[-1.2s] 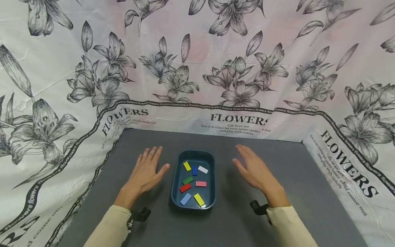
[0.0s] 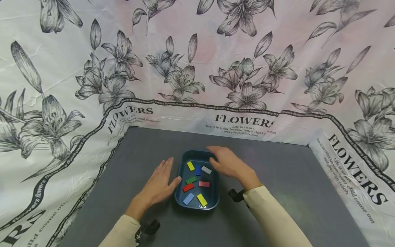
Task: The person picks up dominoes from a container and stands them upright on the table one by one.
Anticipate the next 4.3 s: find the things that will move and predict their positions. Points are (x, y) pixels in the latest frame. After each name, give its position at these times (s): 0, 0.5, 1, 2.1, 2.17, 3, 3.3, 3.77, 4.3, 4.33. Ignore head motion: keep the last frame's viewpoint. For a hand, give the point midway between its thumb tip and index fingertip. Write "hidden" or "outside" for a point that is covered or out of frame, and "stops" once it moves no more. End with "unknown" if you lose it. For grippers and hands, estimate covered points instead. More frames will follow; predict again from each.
yellow domino: (191, 165) (191, 165) (191, 165) (191, 165) (191, 165) (187, 169) (184, 170) stops
left hand: (179, 168) (183, 174) (184, 176) stops
right hand: (211, 153) (205, 156) (201, 159) (197, 162) (196, 162) (192, 166) (190, 167) (187, 168) stops

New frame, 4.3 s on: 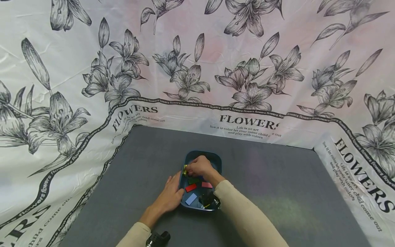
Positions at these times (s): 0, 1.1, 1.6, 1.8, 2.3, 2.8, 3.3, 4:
yellow domino: (185, 170) (189, 168) (202, 162) (210, 159) (228, 157) (239, 160) (239, 166) (238, 174)
right hand: (190, 167) (192, 167) (205, 160) (212, 157) (230, 155) (241, 159) (242, 165) (240, 173)

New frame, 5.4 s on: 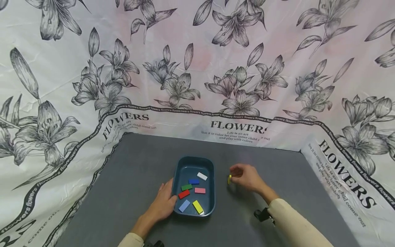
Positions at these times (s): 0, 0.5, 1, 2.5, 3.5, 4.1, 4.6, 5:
right hand: (233, 174) (236, 164) (234, 158) (209, 167) (195, 183) (191, 183) (188, 180) (187, 178)

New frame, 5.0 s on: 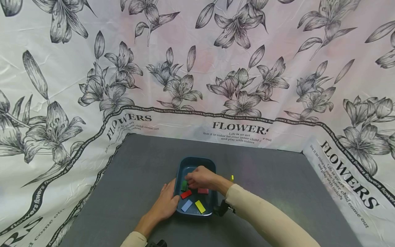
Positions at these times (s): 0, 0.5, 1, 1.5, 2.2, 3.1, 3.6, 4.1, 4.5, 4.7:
green domino: (185, 185) (184, 186) (182, 184) (179, 185) (178, 184) (198, 166) (230, 153) (243, 162) (242, 173) (241, 177)
right hand: (190, 178) (189, 179) (187, 180) (184, 181) (183, 179) (201, 165) (232, 151) (245, 159) (246, 171) (244, 175)

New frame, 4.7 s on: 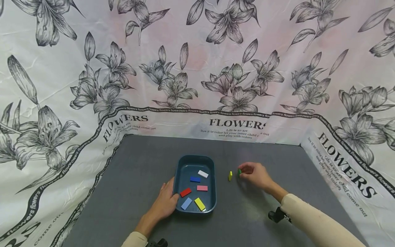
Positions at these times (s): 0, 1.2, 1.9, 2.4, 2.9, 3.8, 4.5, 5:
right hand: (242, 171) (241, 174) (242, 160) (228, 157) (213, 159) (200, 171) (199, 173) (193, 174)

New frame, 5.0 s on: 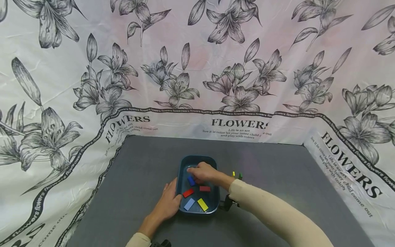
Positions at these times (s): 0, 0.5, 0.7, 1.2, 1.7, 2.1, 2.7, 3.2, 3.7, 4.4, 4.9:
dark blue domino: (191, 180) (184, 180) (182, 180) (181, 180) (180, 181) (180, 181) (197, 165) (227, 155) (247, 165) (248, 175) (247, 178)
right hand: (195, 174) (187, 175) (185, 176) (185, 175) (184, 177) (184, 179) (200, 165) (229, 154) (249, 164) (250, 175) (250, 177)

